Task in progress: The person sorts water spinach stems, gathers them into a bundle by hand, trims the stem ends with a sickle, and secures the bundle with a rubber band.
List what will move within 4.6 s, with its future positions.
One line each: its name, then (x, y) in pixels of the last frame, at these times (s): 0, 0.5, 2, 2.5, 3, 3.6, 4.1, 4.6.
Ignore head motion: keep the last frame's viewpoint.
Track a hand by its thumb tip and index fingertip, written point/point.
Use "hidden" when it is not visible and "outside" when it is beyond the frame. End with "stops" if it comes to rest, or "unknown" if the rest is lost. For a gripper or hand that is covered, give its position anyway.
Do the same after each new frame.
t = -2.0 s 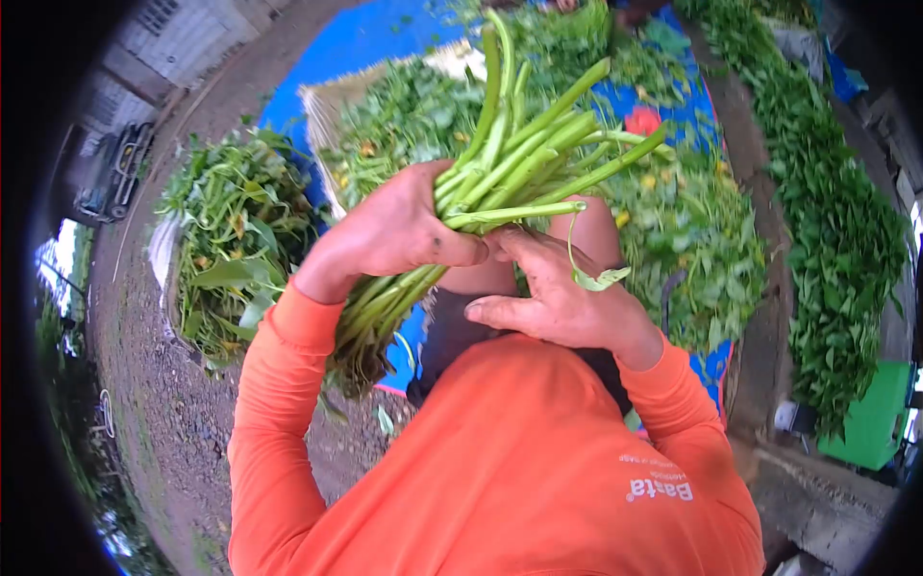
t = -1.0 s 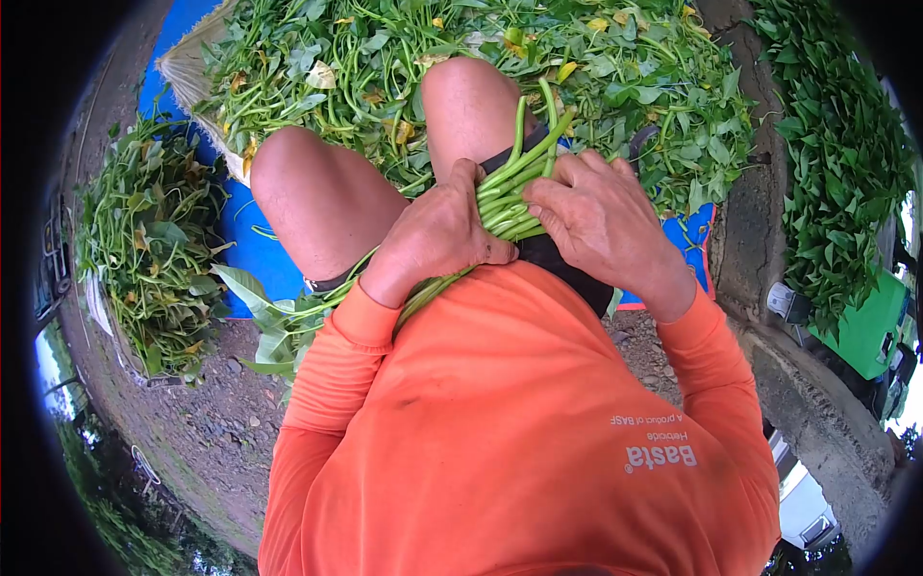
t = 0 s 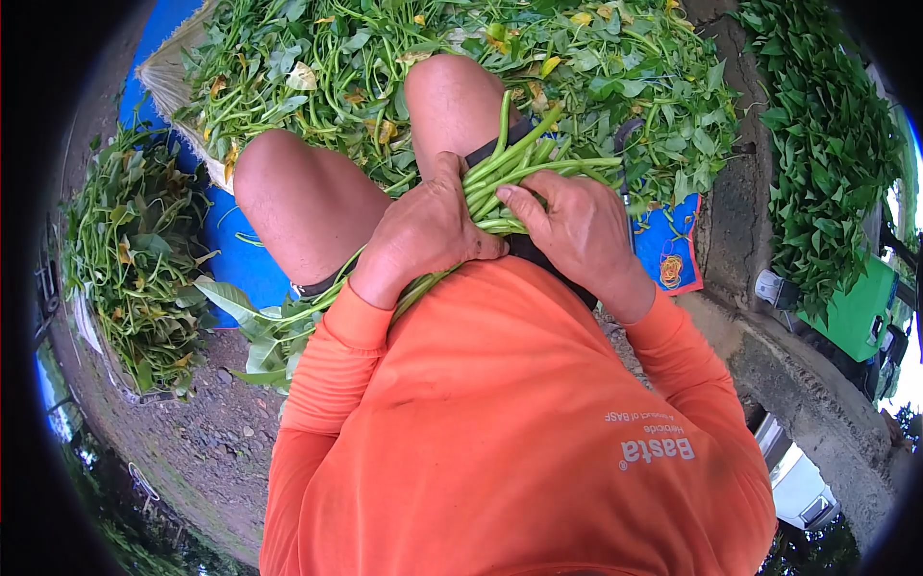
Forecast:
bundle of water spinach stems: (464, 223) (441, 242) (199, 265) (500, 174) (534, 190) (515, 189) (538, 212) (501, 195)
curved dark sickle: (623, 151) (623, 151) (626, 150) (716, 153) (597, 105) (677, 111) (694, 108) (612, 177)
left hand: (493, 245)/(449, 181) (494, 241)/(489, 186) (215, 273)/(229, 177) (551, 185)/(543, 151) (582, 225)/(584, 176) (568, 218)/(578, 161) (597, 234)/(606, 185) (565, 206)/(573, 160)
right hand: (517, 201)/(531, 198) (506, 215)/(489, 162) (630, 202)/(636, 198) (703, 268)/(690, 238) (643, 197)/(639, 178) (684, 198)/(668, 184) (733, 195)/(720, 182) (612, 214)/(626, 205)

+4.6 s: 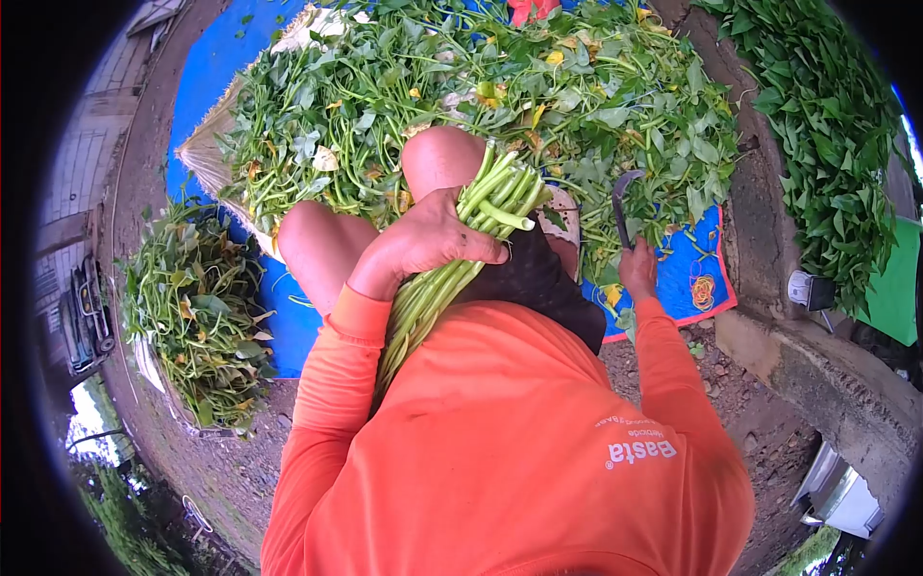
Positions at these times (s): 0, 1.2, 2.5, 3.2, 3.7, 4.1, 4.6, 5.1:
bundle of water spinach stems: (454, 256) (372, 258) (449, 280) (474, 267) (413, 286) (388, 286) (403, 283) (272, 321)
left hand: (509, 257)/(519, 212) (410, 250)/(408, 219) (477, 286)/(465, 255) (493, 292)/(493, 255) (445, 295)/(444, 269) (424, 296)/(422, 244) (436, 291)/(441, 254) (293, 321)/(287, 286)
right hand: (628, 246)/(640, 234) (363, 140)/(385, 91) (685, 263)/(687, 261) (649, 262)/(644, 247) (606, 228)/(606, 221) (514, 217)/(501, 209) (409, 242)/(408, 210) (343, 134)/(351, 132)

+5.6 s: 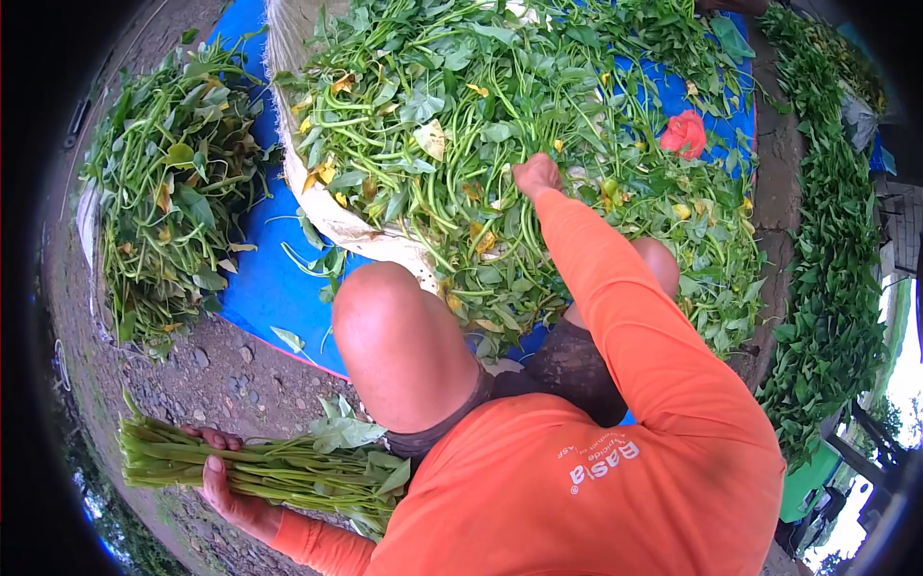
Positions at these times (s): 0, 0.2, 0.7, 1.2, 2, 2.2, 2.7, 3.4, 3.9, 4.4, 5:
bundle of water spinach stems: (252, 468) (251, 444) (259, 454) (357, 446) (556, 434) (571, 443) (552, 435) (585, 463) (554, 456) outside (614, 517)
single water spinach stem: hidden hidden (559, 122) (668, 223) (718, 341) (720, 345) (710, 316) (740, 345) (707, 301) outside (749, 474)
left hand: (214, 458)/(189, 422) (218, 433)/(196, 398) (235, 441)/(207, 394) (426, 452)/(400, 357) (606, 446)/(620, 381) (609, 450)/(635, 388) (587, 447)/(597, 367) (619, 483)/(643, 369) (600, 481)/(612, 333) outside/(801, 514) (678, 563)/(792, 364)
right hand: (519, 167)/(526, 168) (518, 171)/(528, 176) (553, 116)/(555, 116) (693, 258)/(675, 224) (746, 352)/(740, 307) (741, 357)/(726, 321) (817, 292)/(815, 274) (766, 292)/(770, 273) (644, 345)/(628, 300) unknown

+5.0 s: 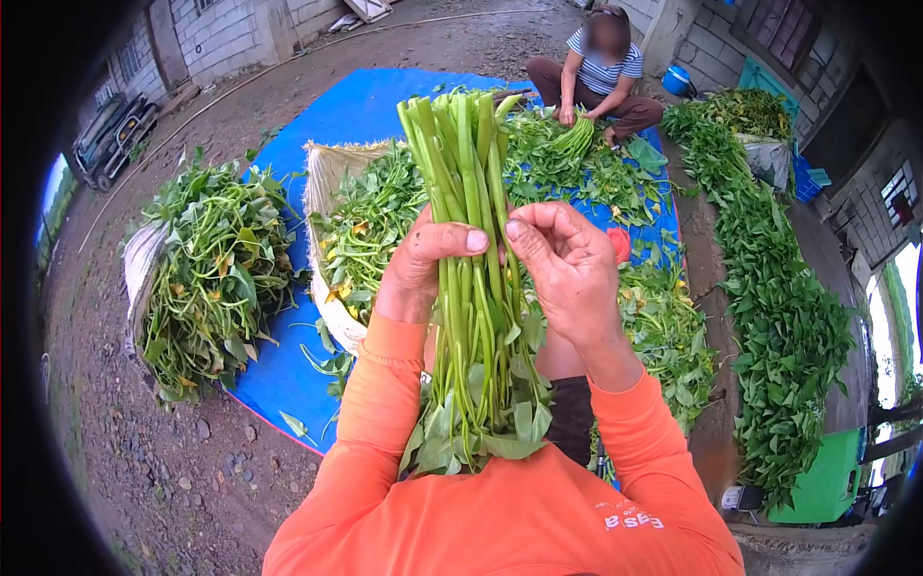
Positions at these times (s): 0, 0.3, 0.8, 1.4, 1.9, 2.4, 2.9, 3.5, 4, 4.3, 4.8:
bundle of water spinach stems: (470, 266) (480, 273) (413, 361) (523, 410) (524, 403) (545, 388) (540, 400) (586, 384) (541, 388) (540, 405) (518, 425)
red rubber band: hidden hidden hidden hidden hidden hidden (562, 357) (558, 374) (554, 392) (542, 400) (521, 427)
left hand: (477, 239)/(499, 203) (499, 237)/(514, 205) (445, 377)/(453, 333) (562, 422)/(547, 348) (538, 322)/(551, 355) (551, 353)/(542, 356) (556, 363)/(544, 361) (584, 383)/(568, 393) (528, 352)/(532, 355) (526, 334)/(533, 370) (549, 373)/(532, 403)
right hand: (511, 231)/(509, 223) (523, 214)/(521, 221) (513, 376)/(497, 348) (551, 383)/(544, 371) (547, 386)/(545, 359) (555, 383)/(555, 366) (617, 405)/(599, 387) (553, 386)/(556, 343) (578, 421)/(586, 397) (606, 386)/(568, 404) (573, 367)/(559, 391)

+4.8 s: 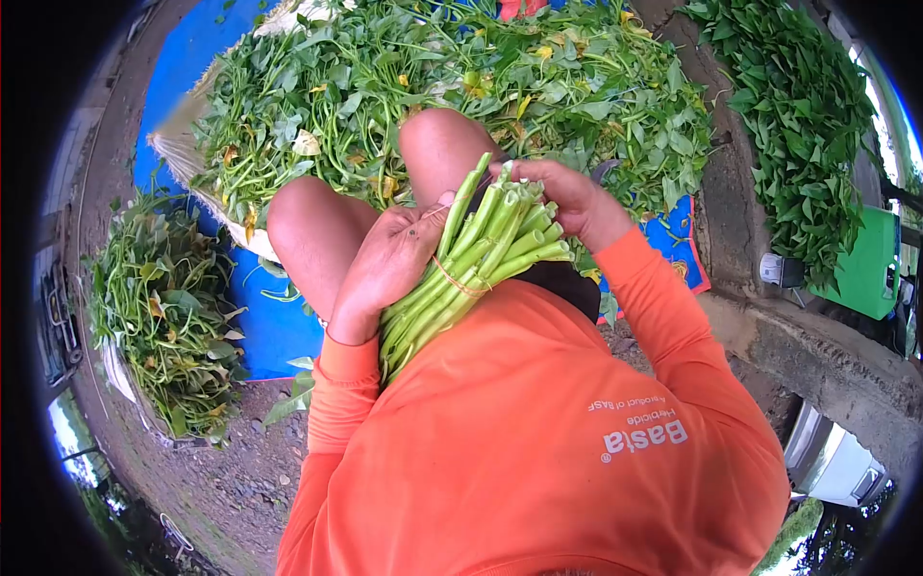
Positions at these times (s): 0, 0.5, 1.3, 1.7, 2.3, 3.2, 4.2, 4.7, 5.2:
bundle of water spinach stems: (454, 281) (471, 291) (376, 253) (352, 262) (314, 277) hidden (369, 268) (365, 261) (379, 250)
red rubber band: (459, 281) (482, 247) (415, 247) (345, 228) (300, 246) hidden (367, 198) (366, 192) (379, 164)
left hand: (450, 200)/(454, 246) (487, 209)/(475, 258) (376, 264)/(412, 212) (321, 256)/(371, 194) (262, 285)/(325, 224) unknown
right hand: (503, 161)/(496, 201) (513, 147)/(489, 169) (484, 212)/(488, 228) (444, 201)/(428, 192) (344, 215)/(330, 204) unknown

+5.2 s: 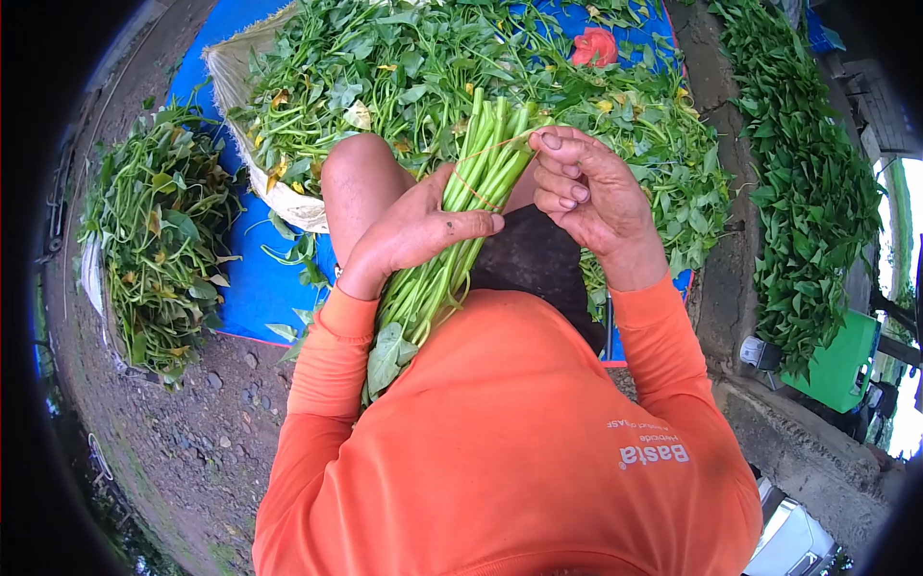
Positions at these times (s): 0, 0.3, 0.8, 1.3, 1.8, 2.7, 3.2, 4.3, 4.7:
bundle of water spinach stems: (444, 238) (443, 244) (463, 246) (475, 247) (461, 229) (447, 230) (461, 233) outside outside
red rubber band: (487, 158) (491, 182) (499, 202) (509, 205) (489, 186) (484, 188) hidden hidden hidden
left hand: (503, 221)/(492, 177) (491, 222)/(481, 172) (512, 243)/(506, 188) (513, 244)/(502, 193) (499, 228)/(504, 188) (479, 166)/(492, 174) (510, 191)/(505, 181) unknown
right hand: (555, 143)/(537, 138) (554, 207)/(542, 209) (545, 198)/(544, 152) (552, 179)/(563, 163) (600, 106)/(599, 103) (522, 129)/(527, 146) (514, 120)/(515, 86) unknown

